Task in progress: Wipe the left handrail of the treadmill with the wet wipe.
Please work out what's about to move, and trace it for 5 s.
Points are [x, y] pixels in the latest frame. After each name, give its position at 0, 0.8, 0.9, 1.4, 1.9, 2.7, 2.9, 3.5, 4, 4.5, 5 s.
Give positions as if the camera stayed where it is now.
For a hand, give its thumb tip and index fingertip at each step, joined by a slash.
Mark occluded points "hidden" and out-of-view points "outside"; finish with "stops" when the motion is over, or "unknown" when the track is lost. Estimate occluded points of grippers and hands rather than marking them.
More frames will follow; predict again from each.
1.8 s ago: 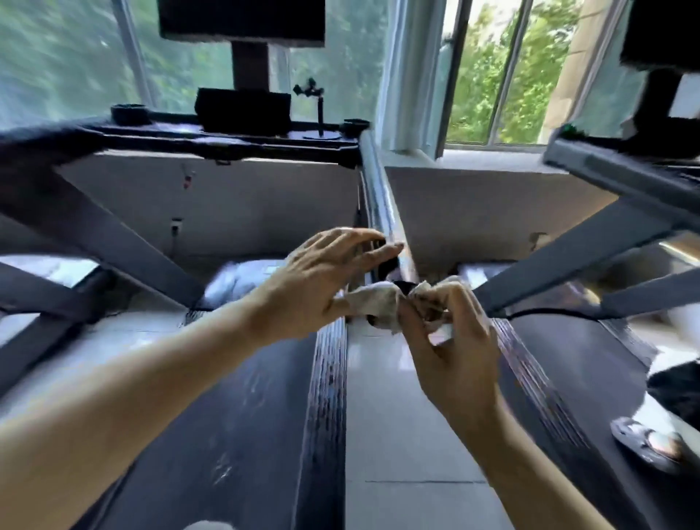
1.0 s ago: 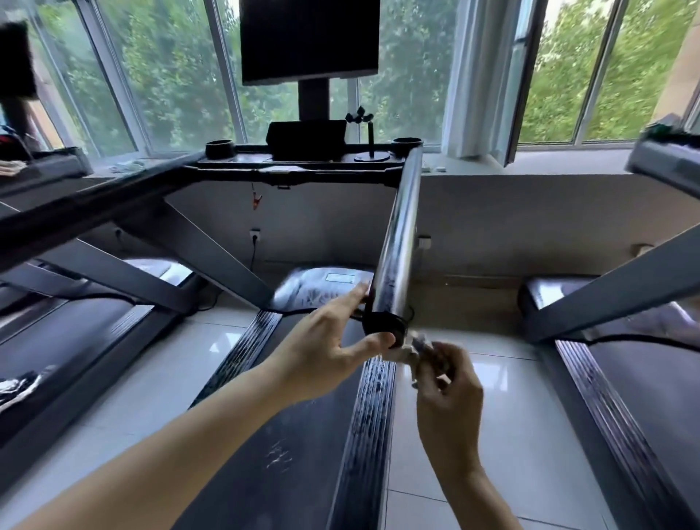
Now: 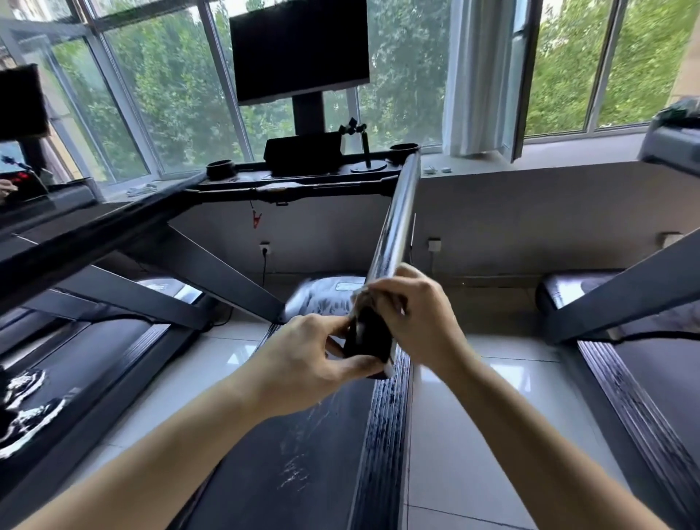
white wet wipe: [363, 298] [411, 279] [408, 285] [412, 284] [397, 356] [402, 314] [410, 282] [412, 254] [407, 255] [397, 248] [390, 247]
left hand: [388, 361]/[380, 347] [391, 355]/[382, 342] [396, 356]/[378, 346] [394, 340]/[355, 333] [397, 344]/[356, 339] [409, 294]/[370, 295] [402, 293]/[371, 295] [400, 282]/[381, 284] [404, 282]/[376, 289] [397, 288]/[380, 294] [400, 285]/[377, 284]
right hand: [376, 291]/[360, 288] [408, 281]/[410, 289] [408, 296]/[408, 299] [402, 281]/[401, 290] [389, 369]/[390, 359] [395, 321]/[398, 315] [405, 288]/[408, 282] [411, 255]/[415, 252] [411, 261]/[415, 254] [410, 241]/[392, 233] [400, 245]/[382, 245]

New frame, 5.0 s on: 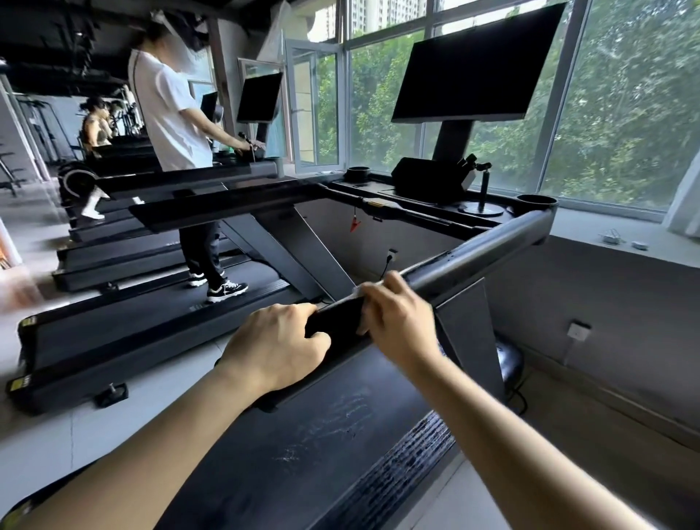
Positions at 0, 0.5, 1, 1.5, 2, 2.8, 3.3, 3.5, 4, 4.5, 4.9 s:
white wet wipe: [361, 295] [353, 358] [341, 372] [369, 343] [380, 328] [441, 262] [405, 320] [420, 322] [445, 292] [460, 293] [427, 310]
left hand: [317, 333]/[320, 323] [320, 336]/[319, 321] [332, 331]/[316, 302] [378, 304]/[364, 294] [375, 302]/[368, 290] [374, 304]/[370, 291] [420, 284]/[397, 276] [409, 294]/[392, 273] [403, 295]/[391, 273] [427, 282]/[404, 270] [431, 282]/[407, 268]
right hand: [370, 298]/[358, 290] [354, 366]/[360, 358] [342, 387]/[345, 377] [375, 350]/[377, 346] [385, 331]/[384, 328] [453, 261]/[445, 257] [409, 324]/[414, 321] [411, 331]/[414, 332] [453, 286]/[452, 292] [467, 286]/[470, 289] [438, 318]/[436, 310]

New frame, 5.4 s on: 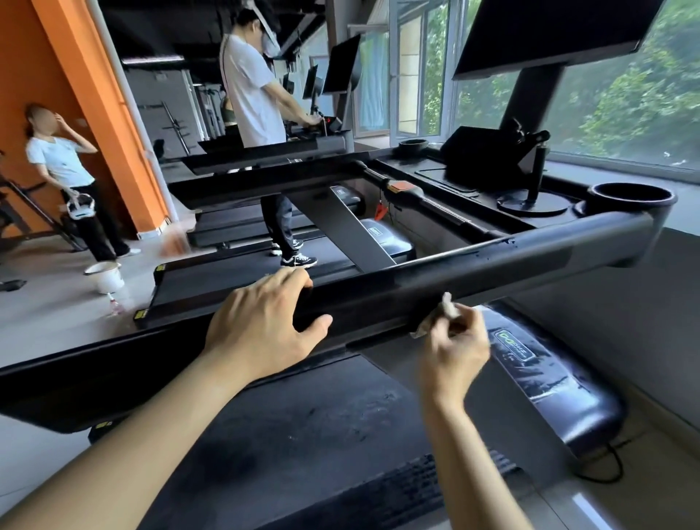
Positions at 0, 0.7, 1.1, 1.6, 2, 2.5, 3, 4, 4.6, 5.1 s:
white wet wipe: [440, 314] [386, 306] [466, 260] [466, 250] [398, 320] [470, 311] [510, 296] [561, 225] [594, 234] [595, 273]
left hand: [331, 314]/[309, 290] [343, 305]/[320, 285] [342, 305]/[320, 284] [342, 304]/[323, 282] [343, 303]/[319, 288] [357, 297]/[334, 277] [470, 277]/[437, 244] [471, 279]/[441, 255] [465, 283]/[439, 254] [494, 270]/[462, 242]
right hand: [446, 312]/[445, 312] [396, 307]/[392, 299] [480, 267]/[474, 246] [481, 250]/[464, 242] [408, 323]/[405, 321] [467, 311]/[466, 308] [504, 295]/[507, 293] [580, 219]/[576, 222] [604, 239]/[600, 237] [587, 272]/[598, 270]

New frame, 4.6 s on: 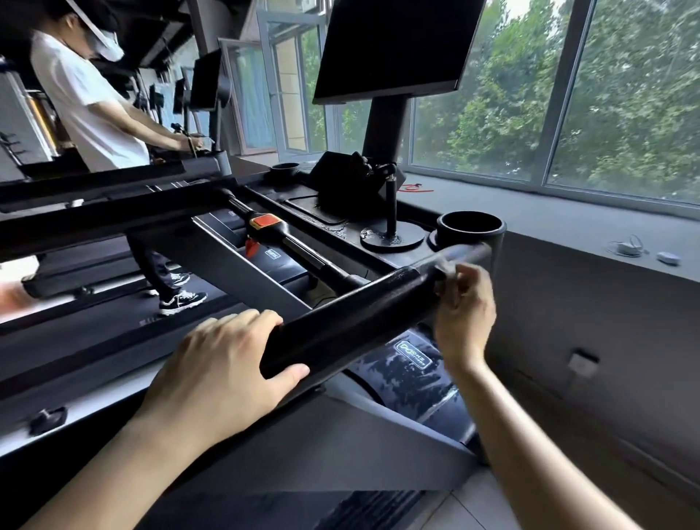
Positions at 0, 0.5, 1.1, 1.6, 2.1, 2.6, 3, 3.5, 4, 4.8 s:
white wet wipe: [445, 273] [455, 307] [460, 299] [487, 276] [500, 252] [475, 250] [443, 252] [476, 268] [490, 269] [493, 280]
left hand: [311, 366]/[282, 328] [341, 345]/[308, 308] [379, 320]/[351, 292] [403, 311]/[373, 282] [418, 306]/[386, 278] [411, 310]/[380, 284] [413, 306]/[380, 286] [431, 295]/[393, 279] [464, 278]/[435, 259] [470, 273]/[439, 257]
right hand: [454, 278]/[451, 276] [449, 306]/[457, 304] [456, 297]/[458, 299] [491, 272]/[489, 278] [502, 263]/[503, 251] [488, 251]/[473, 242] [455, 251]/[442, 247] [481, 274]/[482, 266] [496, 268]/[497, 263] [495, 285]/[492, 281]

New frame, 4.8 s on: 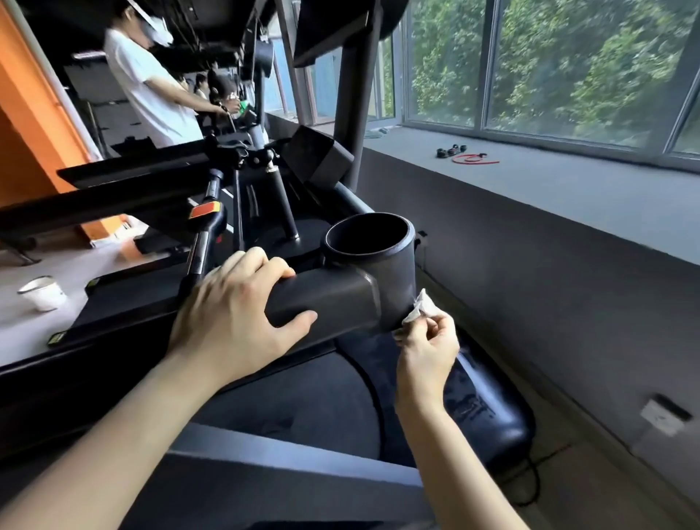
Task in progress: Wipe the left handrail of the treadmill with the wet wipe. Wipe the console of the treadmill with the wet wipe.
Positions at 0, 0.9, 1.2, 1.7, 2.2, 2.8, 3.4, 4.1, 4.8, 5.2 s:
white wet wipe: [419, 311] [274, 364] [271, 372] [121, 420] [154, 423] outside outside outside [141, 345] [346, 265]
left hand: [313, 314]/[289, 283] [313, 307]/[300, 272] [208, 324]/[208, 285] [19, 410]/[12, 354] [15, 438]/[8, 447] outside outside outside [197, 376]/[193, 386] [350, 292]/[355, 305]
right hand: [422, 318]/[415, 313] [274, 379]/[273, 364] [267, 381]/[276, 366] [118, 434]/[112, 422] [159, 422]/[149, 416] outside outside outside [289, 335]/[268, 330] [432, 290]/[414, 276]

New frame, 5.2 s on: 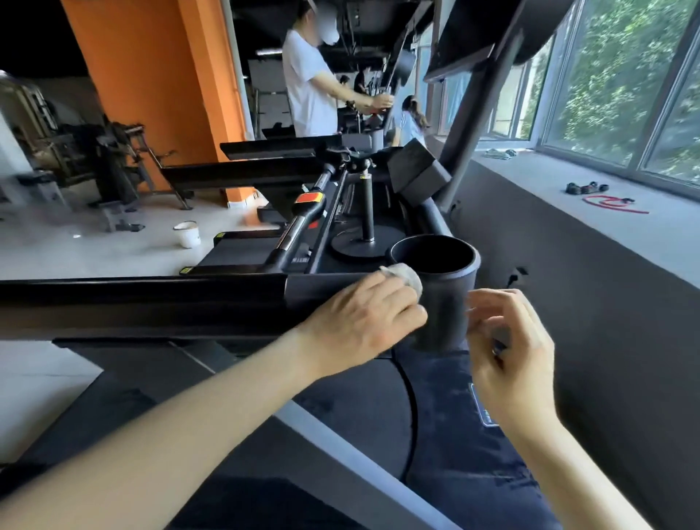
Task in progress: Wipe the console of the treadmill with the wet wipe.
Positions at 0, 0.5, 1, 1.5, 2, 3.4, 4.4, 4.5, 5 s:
white wet wipe: [404, 278] [447, 279] [438, 347] [471, 337] [482, 300] [450, 209] [485, 269] [499, 274] [479, 244]
left hand: [399, 302]/[401, 315] [438, 307]/[441, 298] [405, 328]/[404, 286] [430, 302]/[417, 272] [448, 278]/[423, 261] [451, 212]/[432, 244] [438, 220]/[428, 244] [441, 220]/[429, 244] [442, 213]/[427, 240]
right hand: [483, 327]/[466, 307] [461, 306]/[460, 292] [456, 338]/[459, 348] [475, 345]/[467, 350] [480, 327]/[468, 320] [460, 223]/[443, 224] [482, 291]/[462, 273] [500, 298]/[482, 288] [469, 250]/[457, 244]

